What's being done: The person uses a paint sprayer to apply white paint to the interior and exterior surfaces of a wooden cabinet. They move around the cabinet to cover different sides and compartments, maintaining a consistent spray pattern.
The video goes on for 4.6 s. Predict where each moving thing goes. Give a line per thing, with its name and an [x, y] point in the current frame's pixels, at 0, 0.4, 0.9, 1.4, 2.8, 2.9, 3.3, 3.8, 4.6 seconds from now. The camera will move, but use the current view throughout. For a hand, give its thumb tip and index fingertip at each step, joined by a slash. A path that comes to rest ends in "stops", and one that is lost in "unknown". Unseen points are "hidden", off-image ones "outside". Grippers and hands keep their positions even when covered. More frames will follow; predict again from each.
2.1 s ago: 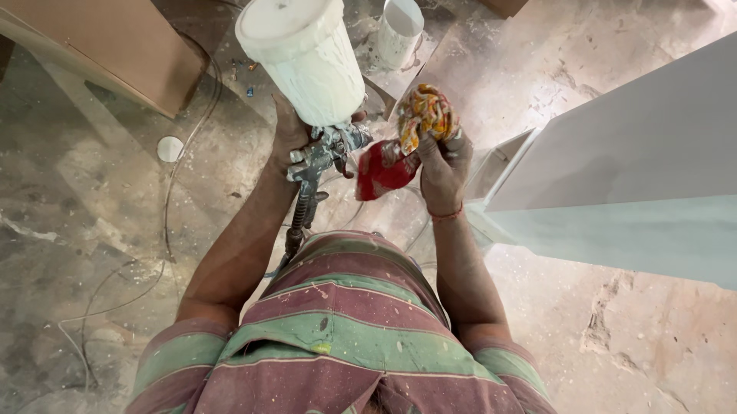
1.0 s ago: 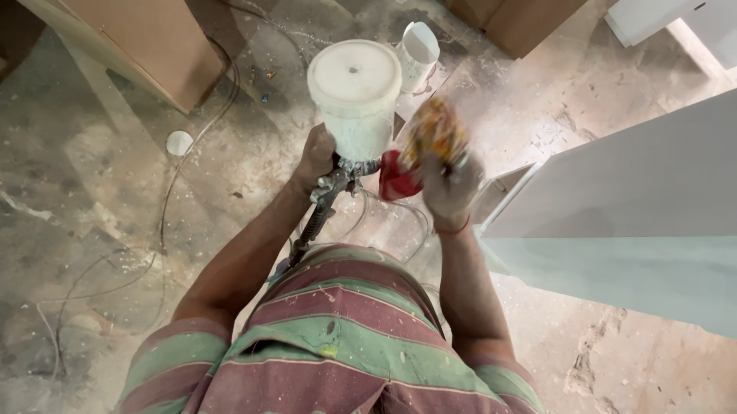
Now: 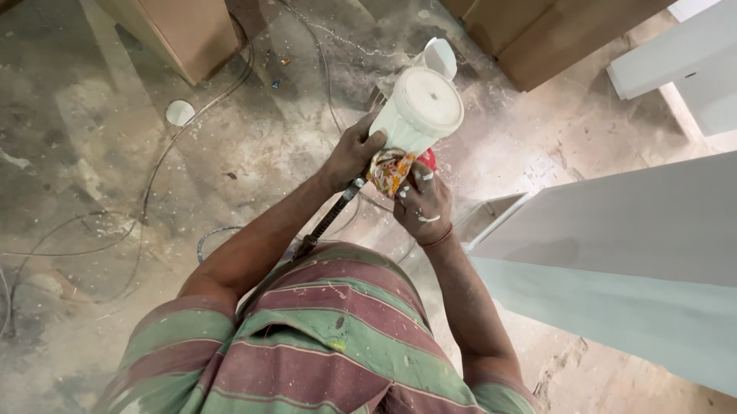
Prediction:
paint spray gun with white cup: [397, 132] [386, 138] [378, 141] [398, 166] [395, 159] [400, 158] [402, 158] [426, 172] [459, 303]
red and orange patterned rag: [395, 170] [435, 181] [424, 166] [393, 118] [390, 121] [392, 124] [377, 123] [411, 101] [482, 214]
long blue air hose: [207, 237] [215, 234] [202, 234] [203, 216] [216, 216] [221, 217] [256, 206] [364, 269] [348, 296]
left hand: [385, 130]/[395, 110] [371, 117]/[388, 102] [361, 128]/[378, 101] [393, 149]/[410, 134] [391, 173]/[392, 138] [390, 175]/[391, 143] [385, 167]/[390, 145] [426, 192]/[403, 130] [456, 219]/[469, 206]
right hand: [399, 187]/[394, 178] [428, 178]/[435, 164] [419, 170]/[417, 159] [409, 143]/[408, 114] [407, 165]/[430, 112] [400, 166]/[428, 118] [411, 190]/[468, 153] [373, 215]/[406, 191] [420, 306]/[431, 298]

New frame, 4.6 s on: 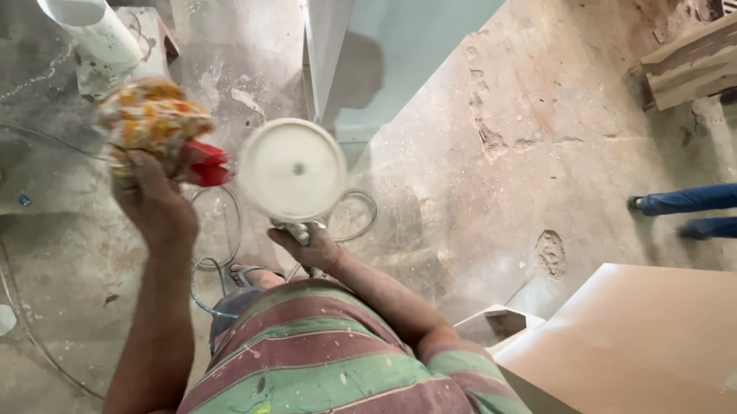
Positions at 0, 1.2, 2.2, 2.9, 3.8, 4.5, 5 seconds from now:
paint spray gun with white cup: [294, 193] [540, 245] [552, 255] [522, 223] [412, 192] [359, 202] [352, 199]
red and orange patterned rag: [161, 127] [256, 200] [294, 225] [284, 277] [157, 243] [9, 76] [34, 85]
long blue air hose: [201, 301] [328, 241] [437, 303] [276, 229] [154, 211] [121, 192] [92, 200]
left hand: [141, 161]/[144, 134] [297, 204]/[295, 199] [336, 211]/[333, 206] [280, 279]/[273, 292] [62, 240]/[60, 245] outside [182, 255]/[207, 244]
right hand: [270, 232]/[271, 216] [487, 257]/[497, 244] [496, 261]/[512, 248] [468, 237]/[483, 223] [367, 208]/[381, 195] [314, 214]/[326, 205] [301, 208]/[337, 190]

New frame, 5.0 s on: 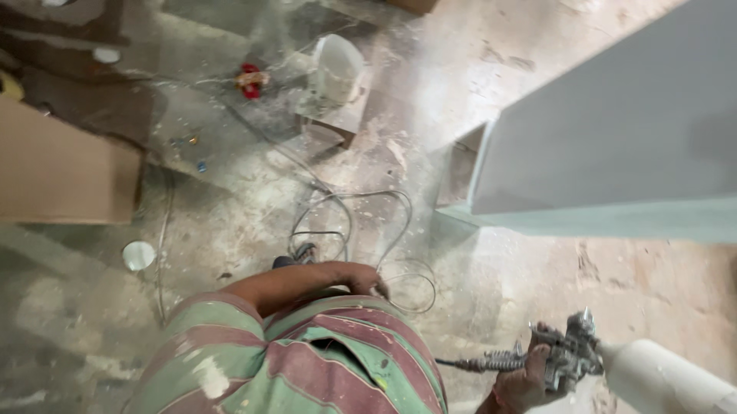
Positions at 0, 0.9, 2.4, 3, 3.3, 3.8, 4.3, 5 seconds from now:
paint spray gun with white cup: [605, 362] outside outside outside outside outside outside outside
long blue air hose: [340, 236] outside [649, 348] outside outside outside outside outside
left hand: [385, 307]/[394, 299] [418, 340]/[403, 328] [584, 340]/[558, 353] [679, 280]/[657, 285] [694, 266]/[673, 269] [687, 258]/[671, 267] [713, 245]/[688, 242] [725, 248]/[697, 241]
right hand: [543, 340]/[578, 339] outside outside outside outside outside outside outside

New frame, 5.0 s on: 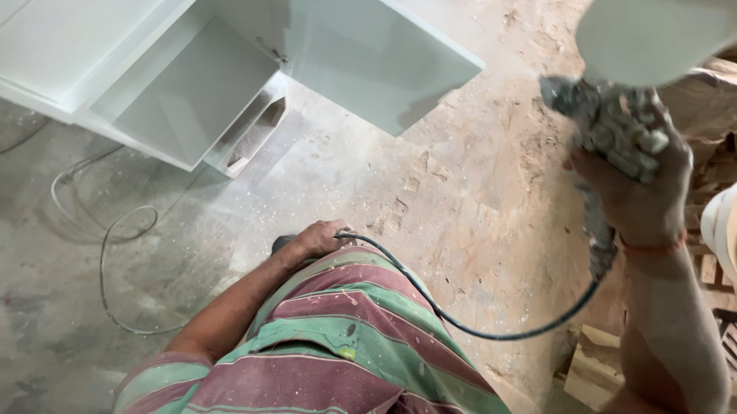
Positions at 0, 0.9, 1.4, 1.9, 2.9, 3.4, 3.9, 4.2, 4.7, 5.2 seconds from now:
paint spray gun with white cup: [622, 98] [593, 114] [550, 35] [452, 174] outside outside outside outside outside outside
long blue air hose: [461, 328] [359, 231] [369, 286] [371, 409] outside outside outside outside outside outside
left hand: [358, 242]/[355, 232] [272, 248]/[263, 249] [274, 369]/[293, 369] outside outside outside outside outside outside outside
right hand: [577, 145]/[595, 112] [565, 120]/[595, 97] [524, 62]/[557, 33] [435, 207]/[454, 157] outside outside outside outside outside outside

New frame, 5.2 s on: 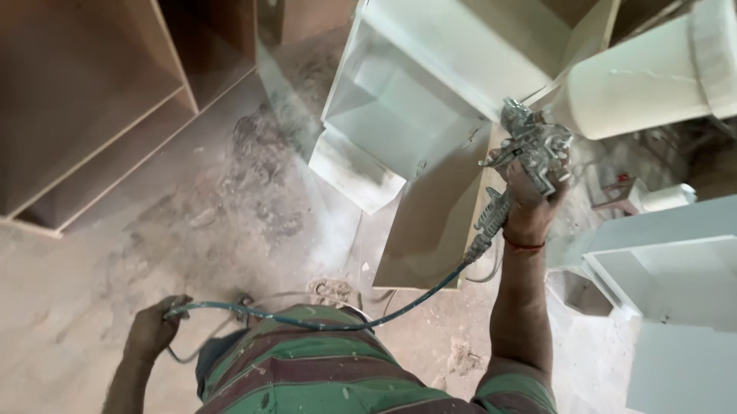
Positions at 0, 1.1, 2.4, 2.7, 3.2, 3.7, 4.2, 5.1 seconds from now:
paint spray gun with white cup: [564, 121] [618, 48] [546, 81] [580, 66] [573, 70] [593, 34] [578, 77] [577, 85]
long blue air hose: [328, 325] [368, 174] [369, 185] [390, 194] [401, 203] [400, 195] [409, 205] [405, 197]
left hand: [193, 287]/[200, 278] [275, 141]/[281, 138] [299, 131]/[295, 139] [308, 147]/[303, 154] [307, 153]/[305, 157] [303, 152]/[299, 159] [302, 158]/[313, 152] [306, 154]/[314, 151]
right hand: [517, 171]/[530, 150] [561, 79]/[594, 68] [512, 119]/[528, 90] [549, 103]/[571, 74] [544, 110]/[563, 81] [554, 68]/[576, 47] [544, 112]/[559, 85] [557, 120]/[567, 93]

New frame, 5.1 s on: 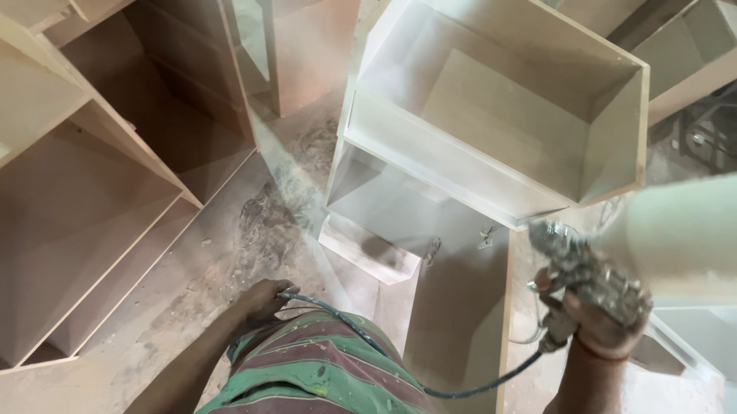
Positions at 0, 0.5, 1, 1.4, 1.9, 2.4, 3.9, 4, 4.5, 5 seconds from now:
paint spray gun with white cup: [610, 259] [570, 224] [506, 173] [592, 261] [523, 200] [604, 241] [545, 199] [568, 216] [554, 176] [531, 184]
long blue air hose: [409, 380] [368, 356] [280, 292] [288, 296] [281, 277] [294, 277] [306, 272] [307, 278] [253, 242] [245, 230]
left hand: [298, 295]/[307, 285] [294, 242]/[305, 236] [253, 216]/[252, 216] [272, 217]/[274, 217] [266, 204]/[262, 207] [264, 207]/[268, 207] [278, 204]/[270, 205] [288, 200]/[280, 203] [281, 185]/[285, 188] [280, 180]/[280, 183]
right hand: [591, 305]/[598, 269] [520, 259]/[529, 245] [448, 206]/[480, 189] [512, 272]/[560, 267] [450, 231]/[488, 212] [518, 249]/[572, 249] [483, 223]/[529, 212] [492, 241]/[541, 235] [475, 205]/[515, 197] [455, 210]/[490, 204]

